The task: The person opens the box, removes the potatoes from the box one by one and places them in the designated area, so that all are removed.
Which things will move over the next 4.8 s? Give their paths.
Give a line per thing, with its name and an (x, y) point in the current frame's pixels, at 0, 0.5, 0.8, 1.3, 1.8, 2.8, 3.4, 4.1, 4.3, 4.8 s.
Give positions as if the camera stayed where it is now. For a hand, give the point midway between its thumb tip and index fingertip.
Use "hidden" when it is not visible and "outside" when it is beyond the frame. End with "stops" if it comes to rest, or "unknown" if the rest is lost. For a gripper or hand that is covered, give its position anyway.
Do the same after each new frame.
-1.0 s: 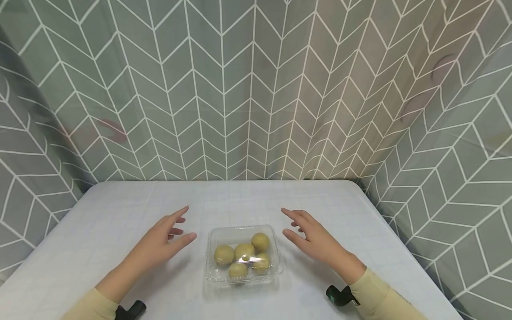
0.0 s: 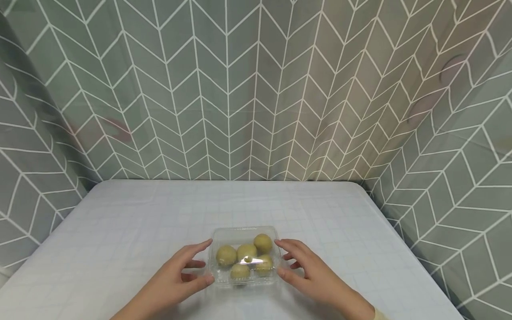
left hand: (209, 262) (214, 269) (215, 268) (214, 268) (215, 268) (214, 269) (214, 269) (214, 266) (214, 263) (212, 244)
right hand: (276, 259) (274, 270) (274, 270) (275, 269) (274, 270) (273, 270) (276, 269) (280, 265) (280, 262) (282, 239)

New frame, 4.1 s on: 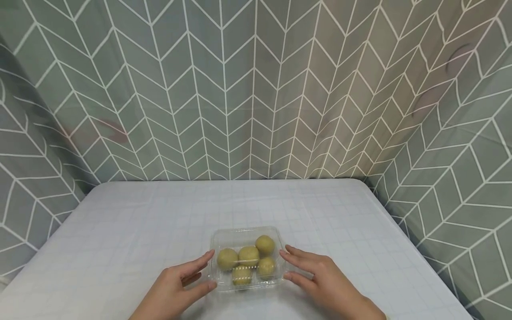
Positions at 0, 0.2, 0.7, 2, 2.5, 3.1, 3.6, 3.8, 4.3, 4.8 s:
clear plastic clamshell box: (247, 258) (247, 257) (247, 255) (245, 238) stops
left hand: (213, 270) (213, 267) (211, 248) (212, 208) (213, 219) (213, 223) (213, 223) (212, 224) (206, 238) (206, 263)
right hand: (281, 268) (281, 265) (283, 241) (271, 203) (270, 218) (269, 222) stops

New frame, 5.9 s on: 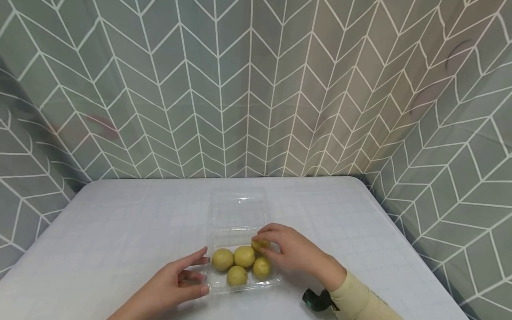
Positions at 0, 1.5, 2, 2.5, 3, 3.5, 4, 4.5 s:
small yellow potato: (260, 244) (258, 243) (261, 240) (266, 235) (277, 225) (288, 219) (297, 215) (303, 213)
right hand: (256, 248) (260, 251) (257, 246) (259, 238) (271, 228) (285, 220) (293, 214) (300, 214)

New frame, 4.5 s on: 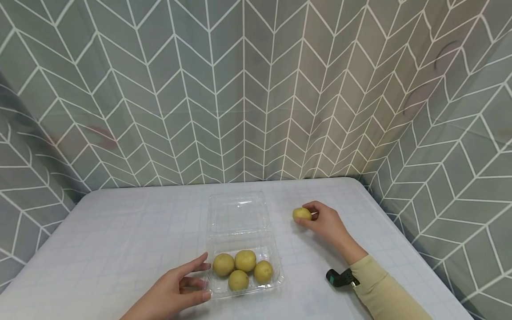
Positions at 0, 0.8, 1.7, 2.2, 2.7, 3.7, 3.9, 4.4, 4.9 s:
right hand: (299, 216) (307, 216) (312, 221) (312, 222) (314, 218) (313, 208) (300, 218) (280, 240) (261, 261)

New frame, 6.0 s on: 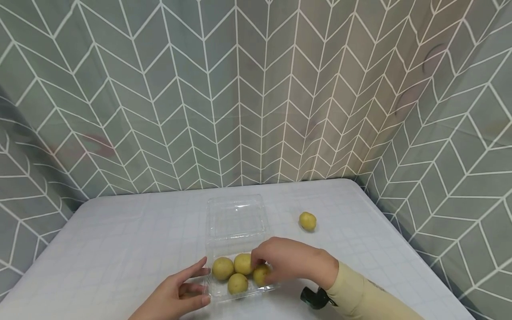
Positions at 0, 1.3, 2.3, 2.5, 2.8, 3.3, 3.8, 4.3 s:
small yellow potato: (262, 276) (259, 261) (275, 240) (281, 237) (289, 234) (300, 229) (311, 224) (322, 219)
right hand: (259, 281) (252, 268) (269, 244) (275, 241) (283, 238) (294, 232) (306, 225) (318, 219)

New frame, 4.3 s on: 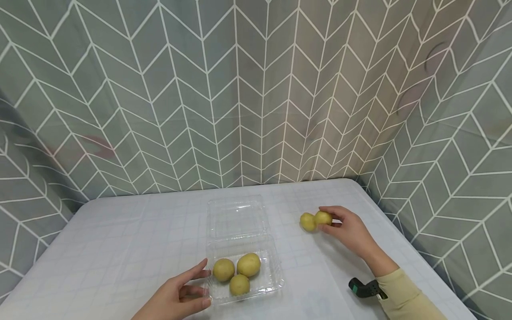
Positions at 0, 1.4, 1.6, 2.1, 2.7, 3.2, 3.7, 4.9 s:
small yellow potato: (323, 220) (333, 216) (334, 217) stops
right hand: (319, 220) (332, 217) (333, 217) (335, 218) (336, 219) (336, 219) (336, 218) (337, 209)

